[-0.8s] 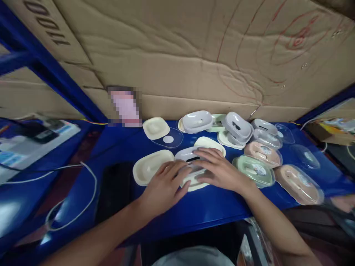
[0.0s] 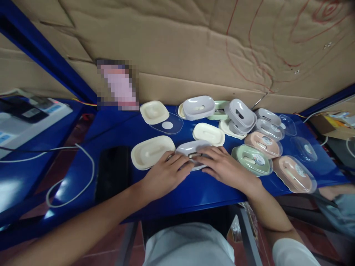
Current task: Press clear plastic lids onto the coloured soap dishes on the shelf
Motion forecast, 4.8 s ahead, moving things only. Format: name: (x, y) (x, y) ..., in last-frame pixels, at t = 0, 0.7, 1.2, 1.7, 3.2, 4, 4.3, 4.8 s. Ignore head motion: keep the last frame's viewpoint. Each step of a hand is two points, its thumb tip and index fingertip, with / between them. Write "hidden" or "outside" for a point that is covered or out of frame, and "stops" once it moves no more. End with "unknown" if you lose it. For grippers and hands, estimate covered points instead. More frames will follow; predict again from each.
lilac soap dish: (192, 154) (193, 161) (193, 161) (193, 161) (195, 160) (217, 147) (301, 141) (336, 155)
cream soap dish base: (152, 152) (152, 152) (152, 152) (152, 152) (152, 152) (159, 153) (151, 155) (156, 154)
clear plastic lid: (168, 124) (168, 124) (168, 124) (167, 129) (195, 158) (218, 143) (303, 138) (337, 153)
left hand: (187, 169)/(192, 166) (189, 176)/(191, 168) (179, 156)/(181, 147) (170, 145)/(172, 133) (188, 174)/(190, 163) (175, 166)/(176, 148) (157, 181)/(158, 165) (158, 178)/(163, 166)
right hand: (204, 167)/(194, 160) (206, 154)/(200, 147) (210, 148)/(203, 141) (213, 147)/(204, 140) (203, 171)/(191, 156) (220, 164)/(219, 143) (291, 154)/(312, 143) (328, 155)/(347, 156)

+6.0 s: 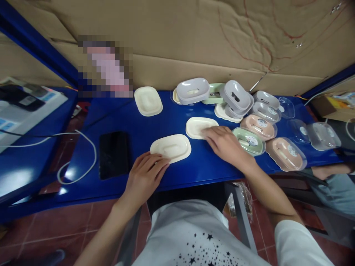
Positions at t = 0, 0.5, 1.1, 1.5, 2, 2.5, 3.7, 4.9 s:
lilac soap dish: (192, 90) (194, 96) (205, 126) (200, 132) (194, 146) stops
cream soap dish base: (170, 149) (161, 141) (162, 141) (161, 141) (149, 146) stops
cream soap dish base: (202, 128) (201, 136) (201, 136) (200, 135) (194, 147) (192, 148) (192, 148) hidden
cream soap dish base: (176, 96) (176, 96) (176, 96) (176, 96) (176, 96) (180, 101) (205, 118) (205, 118)
clear plastic lid: hidden hidden (180, 102) (180, 102) (180, 102) (177, 101) (185, 122) (194, 147)
left hand: (166, 164)/(170, 161) (156, 156)/(161, 152) (162, 154)/(166, 149) (170, 156)/(173, 149) (185, 170)/(190, 160) (184, 172)/(188, 163) (179, 169)/(178, 155) (187, 160)/(189, 148)
right hand: (207, 134)/(199, 127) (200, 105)/(198, 105) (212, 137)/(205, 132) (205, 146)/(197, 140) (222, 108)/(217, 105) (187, 109)/(181, 101) (199, 102)/(197, 110) (205, 159)/(196, 140)

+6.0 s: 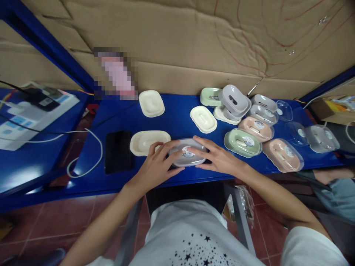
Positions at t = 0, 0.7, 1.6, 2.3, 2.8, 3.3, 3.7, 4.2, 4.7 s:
lilac soap dish: (187, 154) (192, 151) (322, 173) (297, 142) stops
lilac soap dish: (235, 100) (235, 100) (235, 100) (235, 100) (235, 100) (235, 100) (232, 96) (191, 143) (186, 154)
cream soap dish base: (150, 143) (150, 143) (151, 141) (152, 141) (184, 153) (186, 156) (187, 156) (184, 160) (187, 157)
clear plastic lid: (187, 151) (192, 149) (323, 170) (298, 140) stops
left hand: (181, 163)/(183, 152) (183, 163)/(187, 150) (172, 158)/(177, 150) (167, 156)/(170, 146) (188, 170)/(195, 158) (181, 170)/(186, 162) (180, 169)/(185, 162) (178, 170)/(182, 158) (179, 169)/(183, 163)
right hand: (198, 163)/(187, 149) (203, 162)/(194, 147) (311, 178)/(334, 168) (295, 154)/(317, 141) (234, 160)/(230, 146) (193, 162)/(188, 148) (232, 105)/(233, 102) (202, 159)/(192, 155) (198, 169)/(191, 164)

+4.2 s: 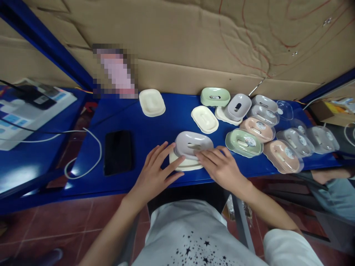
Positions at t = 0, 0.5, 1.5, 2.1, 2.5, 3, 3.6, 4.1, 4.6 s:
lilac soap dish: (194, 144) (188, 156) (188, 156) stops
clear plastic lid: hidden hidden hidden hidden (208, 102) (204, 120) (187, 153) stops
green slotted soap dish: (215, 97) (215, 97) (215, 97) (215, 95) (216, 85) (210, 93) stops
left hand: (180, 171)/(184, 159) (181, 171)/(185, 164) (179, 170)/(183, 164) (179, 170)/(183, 164) (180, 170)/(184, 164) (180, 170)/(184, 161) (179, 171)/(176, 159) (179, 171)/(180, 155) (179, 169)/(179, 157)
right hand: (204, 161)/(194, 156) (200, 170)/(192, 165) (217, 112)/(210, 109) (219, 113)/(212, 104) (214, 108)/(209, 97) (211, 118)/(204, 113) (196, 168)/(189, 150) (190, 171)/(181, 158) (201, 168)/(196, 154)

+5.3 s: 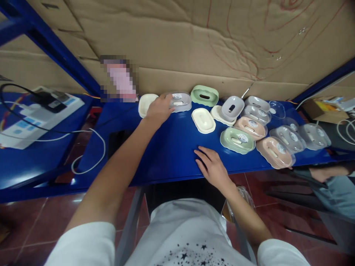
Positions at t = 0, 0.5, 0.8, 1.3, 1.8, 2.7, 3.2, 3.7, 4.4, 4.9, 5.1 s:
lilac soap dish: (232, 108) (232, 108) (232, 108) (231, 104) (227, 107) (188, 144) (186, 151) (187, 152) (185, 151) stops
cream soap dish base: (147, 105) (153, 113) (163, 134) (179, 152) (184, 155) (182, 156) (186, 151) (187, 152) (184, 149) stops
cream soap dish base: (204, 120) (202, 119) (197, 131) stops
cream soap dish base: (221, 115) (221, 115) (221, 115) (221, 115) (221, 115) (221, 115) (221, 115) (212, 109) (204, 109) stops
pink lidded soap dish: (276, 152) (276, 152) (276, 152) (276, 152) (276, 152) (276, 152) (276, 152) (261, 141) (258, 137) stops
pink lidded soap dish: (251, 128) (251, 128) (251, 128) (251, 128) (251, 128) (251, 128) (251, 128) (237, 119) (232, 116) stops
green lidded soap dish: (238, 140) (238, 140) (238, 140) (238, 140) (238, 140) (238, 140) (238, 140) (230, 138) stops
left hand: (172, 108)/(172, 99) (162, 132)/(157, 125) (159, 148)/(156, 150) (171, 167)/(172, 165) (179, 166)/(179, 148) (179, 165)/(181, 147) (178, 164)/(181, 157) (178, 163)/(182, 157) (178, 163)/(181, 159) (178, 164)/(178, 157) (178, 164)/(179, 155)
right hand: (197, 161)/(192, 151) (199, 144)/(198, 129) (204, 143)/(200, 135) (224, 106)/(235, 105) (230, 107)/(228, 105) (192, 157)/(188, 152) (302, 164)/(306, 153) (258, 151)/(266, 140) (197, 166)/(190, 155) (237, 116)/(237, 104) (239, 101)/(239, 99)

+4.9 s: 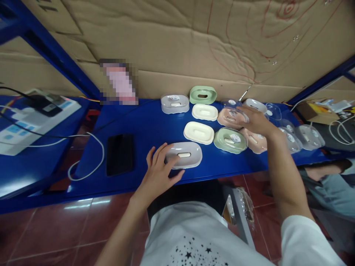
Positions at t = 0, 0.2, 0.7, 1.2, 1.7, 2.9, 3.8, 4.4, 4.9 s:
lilac soap dish: (184, 155) (184, 154) (184, 155) (186, 158) (184, 159) (166, 119) stops
cream soap dish base: (199, 133) (199, 133) (199, 133) (199, 133) (199, 133) (191, 138) (176, 156) (178, 153) (179, 153)
cream soap dish base: (205, 112) (205, 112) (205, 112) (205, 112) (205, 112) (203, 112) (197, 131) stops
clear plastic lid: (232, 103) (232, 103) (232, 104) (203, 138) (183, 155) (166, 115) stops
clear plastic lid: (273, 112) (273, 112) (273, 112) (273, 112) (273, 112) (273, 112) (273, 112) (276, 107) (278, 103)
left hand: (179, 167)/(180, 160) (180, 167)/(181, 158) (179, 167)/(182, 158) (180, 170)/(177, 148) (181, 171)/(179, 149) (179, 162)/(183, 149) (170, 171)/(175, 168) (172, 165)/(175, 162) (172, 166)/(175, 164)
right hand: (236, 119)/(236, 107) (238, 104)/(238, 102) (233, 111)/(232, 100) (207, 155)/(205, 130) (187, 174)/(179, 151) (211, 119)/(207, 114) unknown

